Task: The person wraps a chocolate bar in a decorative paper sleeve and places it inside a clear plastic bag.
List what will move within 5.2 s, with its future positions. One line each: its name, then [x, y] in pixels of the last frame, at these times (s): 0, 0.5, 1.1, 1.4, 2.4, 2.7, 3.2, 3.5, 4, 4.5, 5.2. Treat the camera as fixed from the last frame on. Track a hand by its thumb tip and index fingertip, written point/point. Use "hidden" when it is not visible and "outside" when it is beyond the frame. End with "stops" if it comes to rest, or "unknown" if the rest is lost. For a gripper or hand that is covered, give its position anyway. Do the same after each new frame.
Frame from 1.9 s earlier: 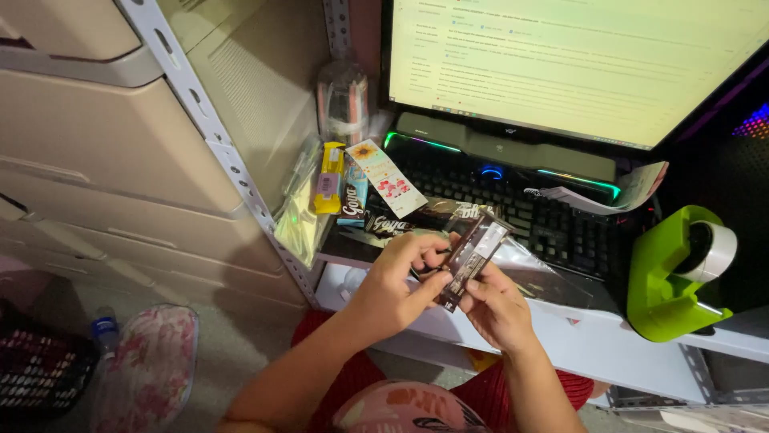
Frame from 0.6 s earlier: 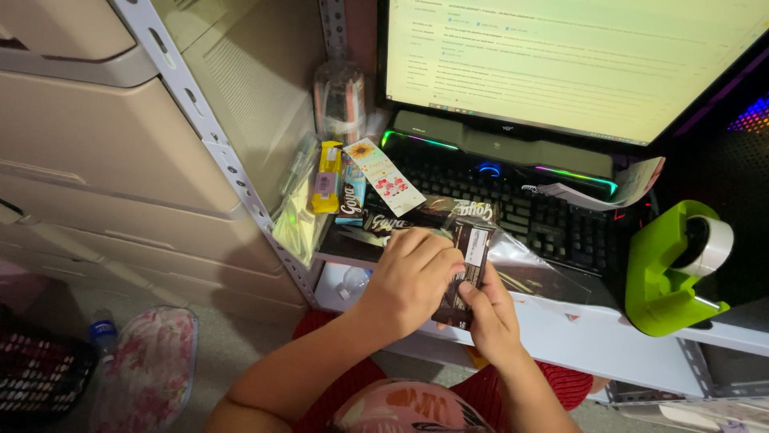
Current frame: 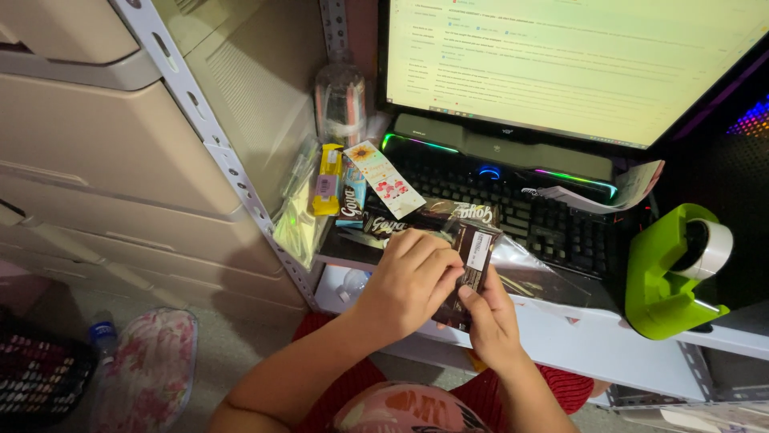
dark brown Goya chocolate bar: [469, 274] [471, 275] [486, 264] [476, 253] [501, 255] [504, 256] [515, 256] stops
left hand: [460, 266]/[456, 269] [462, 263]/[460, 271] [477, 280]/[464, 282] [472, 290]/[467, 294] [459, 290]/[456, 284] [455, 285]/[453, 296] [472, 293]/[471, 277] [466, 286]/[470, 278] [466, 290]/[463, 281] [481, 297]/[469, 280] [484, 296]/[462, 288]
right hand: [464, 287]/[456, 268] [464, 292]/[456, 264] [507, 235]/[479, 262] [504, 221]/[466, 246] [525, 260]/[472, 239] [525, 257]/[477, 250] [535, 259]/[488, 250] [533, 265]/[487, 252] [529, 265]/[485, 253] stops

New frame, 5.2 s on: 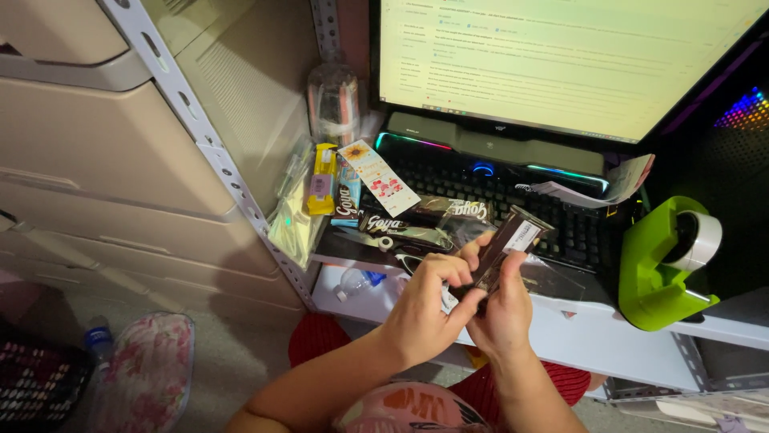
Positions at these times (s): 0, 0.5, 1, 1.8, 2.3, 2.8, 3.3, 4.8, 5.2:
dark brown Goya chocolate bar: [505, 254] [505, 254] [496, 247] [484, 252] [482, 255] [482, 253] [482, 254] [520, 246] [470, 255]
left hand: [479, 291]/[457, 284] [473, 283]/[457, 287] [468, 282]/[458, 289] [452, 275]/[453, 283] [450, 276]/[451, 300] [472, 271]/[453, 289] [450, 290]/[461, 303] [460, 290]/[454, 287] [449, 267]/[444, 268]
right hand: [522, 254]/[480, 245] [517, 258]/[479, 243] [490, 247]/[465, 231] [472, 250]/[465, 241] [472, 245]/[461, 241] [478, 248]/[460, 249] [481, 242]/[462, 240] [555, 233]/[538, 222] [490, 261]/[464, 284]

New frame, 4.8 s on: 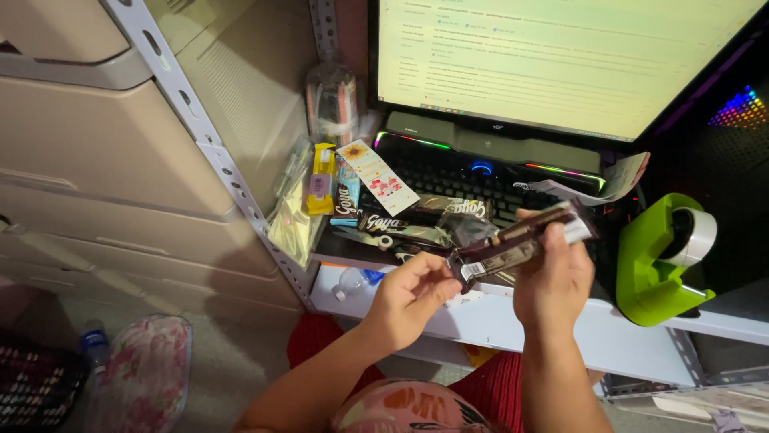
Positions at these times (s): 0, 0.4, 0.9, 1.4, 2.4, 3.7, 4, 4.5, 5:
dark brown Goya chocolate bar: [519, 242] [469, 251] [459, 285] [499, 283] [527, 258] [536, 262] [529, 266] stops
left hand: [460, 286]/[454, 283] [448, 262]/[444, 264] [457, 264]/[454, 267] [339, 264]/[343, 283] [295, 351]/[303, 356] [392, 283]/[390, 278] [392, 278]/[384, 276] [381, 275]/[390, 278] [387, 270]/[381, 269]
right hand: [553, 229]/[536, 218] [488, 257]/[463, 280] [479, 266]/[478, 274] [536, 250]/[533, 262] [568, 229]/[568, 236] [571, 238]/[570, 246] [561, 239]/[561, 249] stops

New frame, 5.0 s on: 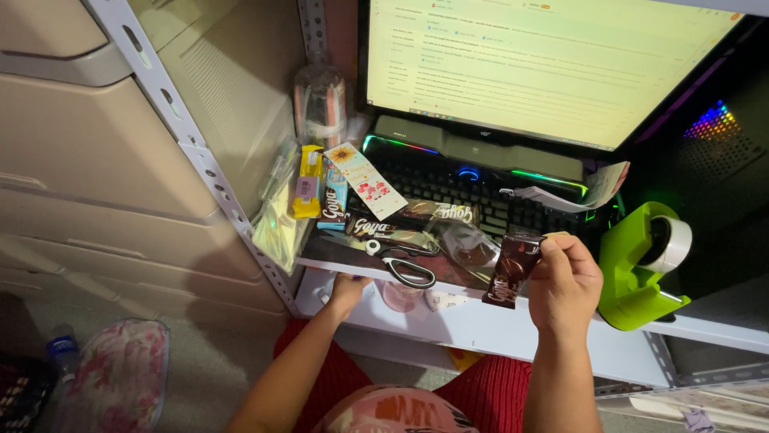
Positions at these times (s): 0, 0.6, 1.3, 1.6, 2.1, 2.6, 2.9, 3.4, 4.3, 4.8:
dark brown Goya chocolate bar: [512, 268] [511, 268] [505, 276] [506, 279] [510, 281] [508, 281] [509, 280] [511, 278] [489, 268] [478, 266]
left hand: [373, 273]/[367, 272] [374, 275]/[369, 270] [373, 273]/[370, 272] [374, 277]/[370, 273] [374, 274]/[374, 273] [374, 275]/[373, 270] [374, 273]/[373, 275] [374, 279]/[368, 266] [436, 315]/[441, 275] [467, 293]/[462, 284]
right hand: [545, 243]/[543, 252] [541, 241]/[539, 251] [539, 247]/[537, 259] [538, 250]/[536, 261] [543, 253]/[541, 263] [541, 251]/[539, 260] [541, 252]/[536, 261] [542, 250]/[538, 258] [523, 237]/[518, 245] [497, 255]/[493, 259]

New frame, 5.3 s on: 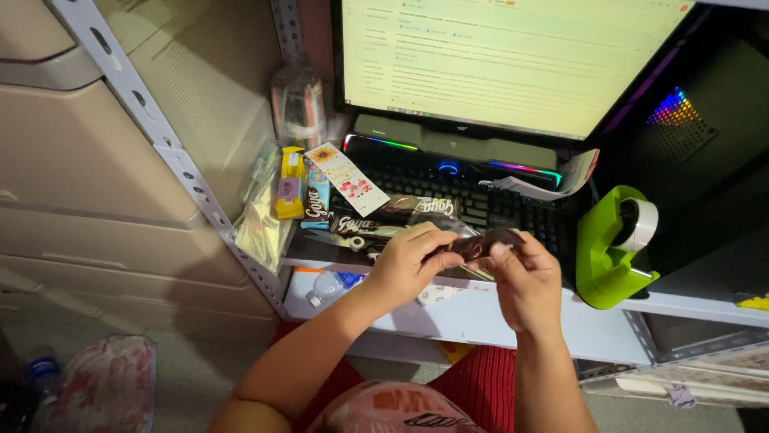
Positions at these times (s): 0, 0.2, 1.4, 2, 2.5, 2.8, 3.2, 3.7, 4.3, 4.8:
dark brown Goya chocolate bar: [473, 247] [471, 248] [447, 243] [444, 236] [444, 230] [456, 230] [460, 227] [461, 228] [470, 236] [479, 243]
strip of clear tape: hidden hidden hidden hidden hidden hidden hidden hidden [651, 269] [611, 304]
left hand: [462, 254]/[459, 239] [453, 285]/[449, 268] [415, 245]/[415, 218] [450, 276]/[454, 238] [439, 272]/[442, 218] [443, 269]/[447, 213] [451, 276]/[448, 216] [455, 268]/[452, 219] [463, 276]/[466, 232] [472, 285]/[472, 235]
right hand: [493, 248]/[492, 243] [502, 231]/[502, 232] [487, 251]/[476, 245] [435, 289]/[459, 276] [458, 278]/[475, 260] [457, 278]/[473, 265] [457, 273]/[477, 269] [677, 271]/[675, 274] [672, 269]/[662, 271] [630, 308]/[620, 312]

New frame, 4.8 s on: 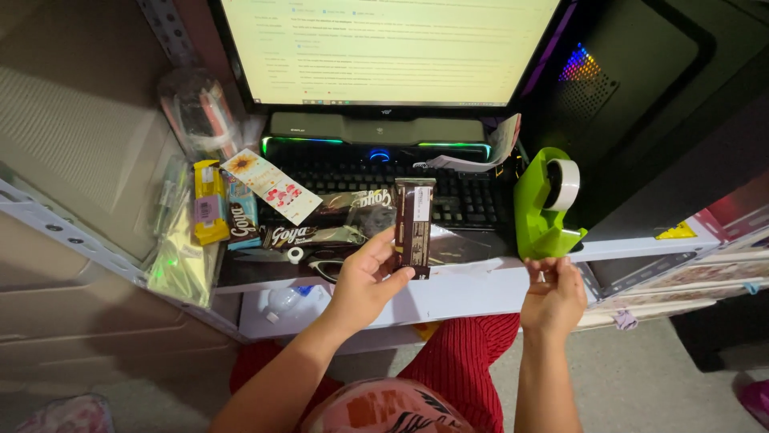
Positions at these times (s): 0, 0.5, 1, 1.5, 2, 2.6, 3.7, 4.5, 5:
dark brown Goya chocolate bar: [413, 229] [412, 217] [435, 227] [407, 245] [409, 240] [409, 249] [400, 243] stops
strip of clear tape: [550, 260] [539, 256] [456, 290] [419, 266] [410, 221] [415, 209] hidden hidden hidden
left hand: [414, 273]/[405, 222] [412, 264]/[400, 219] [410, 257]/[410, 225] [405, 256]/[397, 222] [401, 241]/[390, 214] [411, 246]/[396, 209] [394, 237]/[388, 229] [400, 242]/[395, 234] [398, 243]/[394, 233]
right hand: [567, 260]/[558, 266] [558, 254]/[543, 252] [461, 299]/[459, 316] [419, 273]/[424, 289] [422, 240]/[430, 242] [411, 233]/[426, 222] [411, 242]/[404, 248] [410, 237]/[403, 255] [407, 235]/[407, 258]

